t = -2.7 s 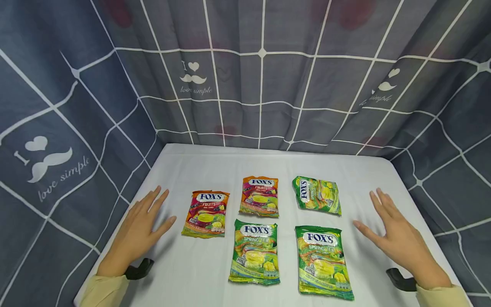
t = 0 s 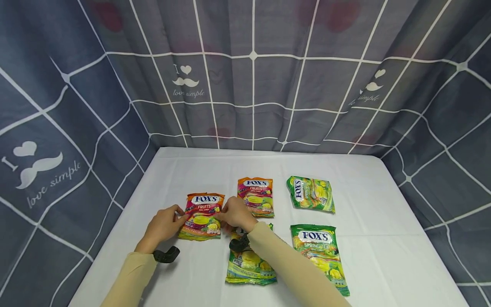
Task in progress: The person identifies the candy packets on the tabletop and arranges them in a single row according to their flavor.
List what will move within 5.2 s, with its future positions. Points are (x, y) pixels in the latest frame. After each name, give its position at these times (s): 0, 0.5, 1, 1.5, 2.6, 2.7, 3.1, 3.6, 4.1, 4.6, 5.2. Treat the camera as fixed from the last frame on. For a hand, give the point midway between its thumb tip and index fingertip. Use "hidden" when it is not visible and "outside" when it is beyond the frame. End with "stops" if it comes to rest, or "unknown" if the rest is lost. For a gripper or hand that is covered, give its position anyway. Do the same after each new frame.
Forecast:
red Fox's Fruits candy packet: (202, 217) (201, 216) (199, 211) (191, 194) (179, 174) (179, 175) (179, 175) (180, 176) (176, 180) stops
left hand: (182, 219) (183, 218) (180, 212) (173, 194) (159, 177) (158, 178) (157, 180) (157, 181) (161, 170) (189, 166) (222, 188)
right hand: (215, 223) (213, 222) (210, 216) (203, 198) (189, 177) (188, 177) (187, 178) (188, 178) (194, 173) (209, 171) (242, 186)

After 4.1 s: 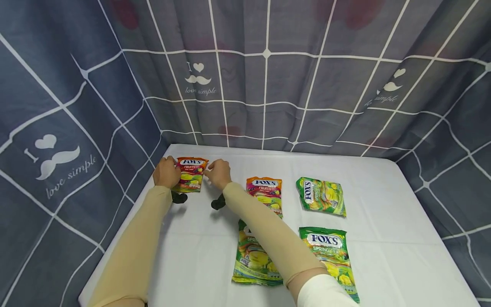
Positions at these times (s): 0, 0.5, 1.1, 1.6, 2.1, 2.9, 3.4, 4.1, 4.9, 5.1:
red Fox's Fruits candy packet: (265, 195) (265, 195) (265, 195) (265, 195) (263, 198) (263, 198) (259, 195) (241, 182) (228, 178) (227, 179)
left hand: (172, 166) (199, 163) (231, 187) (238, 200) (244, 202) (246, 201) (242, 197) (223, 185) (209, 180) (208, 181)
right hand: (203, 170) (218, 170) (251, 185) (273, 199) (276, 205) (276, 204) (272, 201) (252, 187) (237, 183) (237, 184)

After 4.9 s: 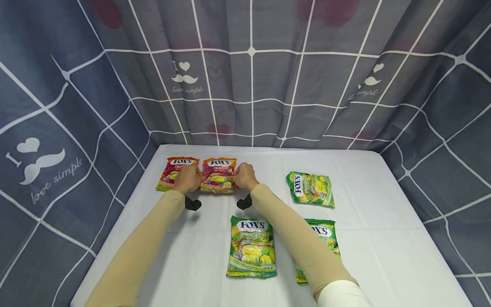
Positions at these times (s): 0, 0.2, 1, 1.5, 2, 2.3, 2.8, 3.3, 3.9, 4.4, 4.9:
red Fox's Fruits candy packet: (218, 175) (217, 176) (212, 177) (204, 179) stops
green Fox's Spring Tea candy packet: (311, 188) (311, 188) (311, 188) (311, 188) (311, 188) (311, 188) (311, 188) (311, 190) (311, 189) (309, 188) (292, 179)
left hand: (199, 179) (199, 180) (199, 182) (200, 179) (238, 174) (264, 177) (283, 186) (294, 195) (294, 195) (293, 189) (276, 173)
right hand: (228, 180) (228, 181) (228, 181) (232, 177) (263, 170) (298, 174) (338, 189) (338, 192) (329, 193) (326, 192) (306, 188)

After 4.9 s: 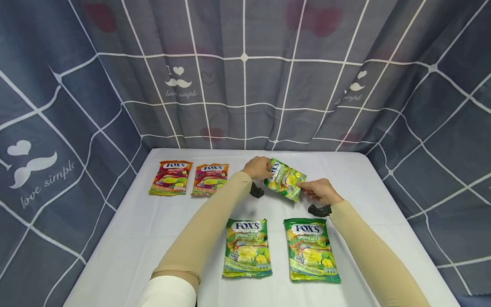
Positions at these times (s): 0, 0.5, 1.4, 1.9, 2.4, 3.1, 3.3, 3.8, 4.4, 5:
green Fox's Spring Tea candy packet: (285, 179) (267, 173) (251, 172) (252, 172) (248, 173) stops
left hand: (268, 175) (251, 164) (244, 163) (245, 163) (243, 162) (244, 160) (241, 164) (232, 192) (226, 238) (228, 242)
right hand: (298, 188) (271, 185) (248, 187) (247, 189) (250, 191) (255, 194) (257, 198) (261, 216) (263, 238) (262, 245)

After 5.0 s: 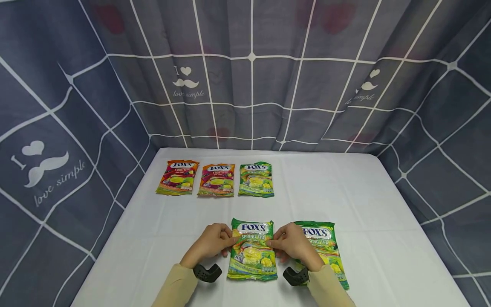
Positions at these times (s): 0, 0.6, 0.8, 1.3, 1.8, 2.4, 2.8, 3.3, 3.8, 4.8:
green Fox's Spring Tea candy packet: (252, 250) (253, 246) (257, 241) (270, 225) (280, 206) (290, 191) (294, 184) (298, 179) stops
left hand: (234, 243) (236, 238) (240, 233) (252, 216) (264, 199) (273, 187) (276, 180) (281, 179) (282, 180) (284, 175)
right hand: (268, 247) (270, 244) (273, 240) (286, 223) (297, 206) (305, 191) (309, 183) (312, 178) stops

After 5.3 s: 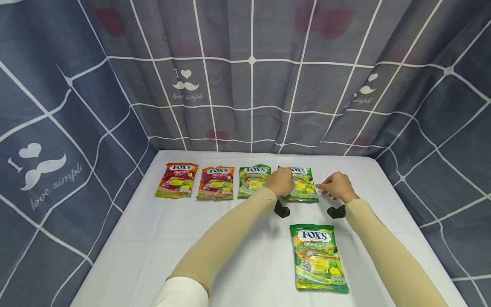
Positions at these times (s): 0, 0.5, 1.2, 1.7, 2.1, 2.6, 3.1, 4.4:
green Fox's Spring Tea candy packet: (318, 258) (318, 258) (318, 258) (317, 257) (317, 256) (324, 250) (333, 228) (343, 192)
left hand: (291, 185) (294, 218) (291, 254) (296, 258) (297, 258) (303, 248) (313, 227) (326, 195)
right hand: (320, 189) (331, 218) (336, 253) (334, 256) (335, 255) (341, 247) (350, 228) (359, 193)

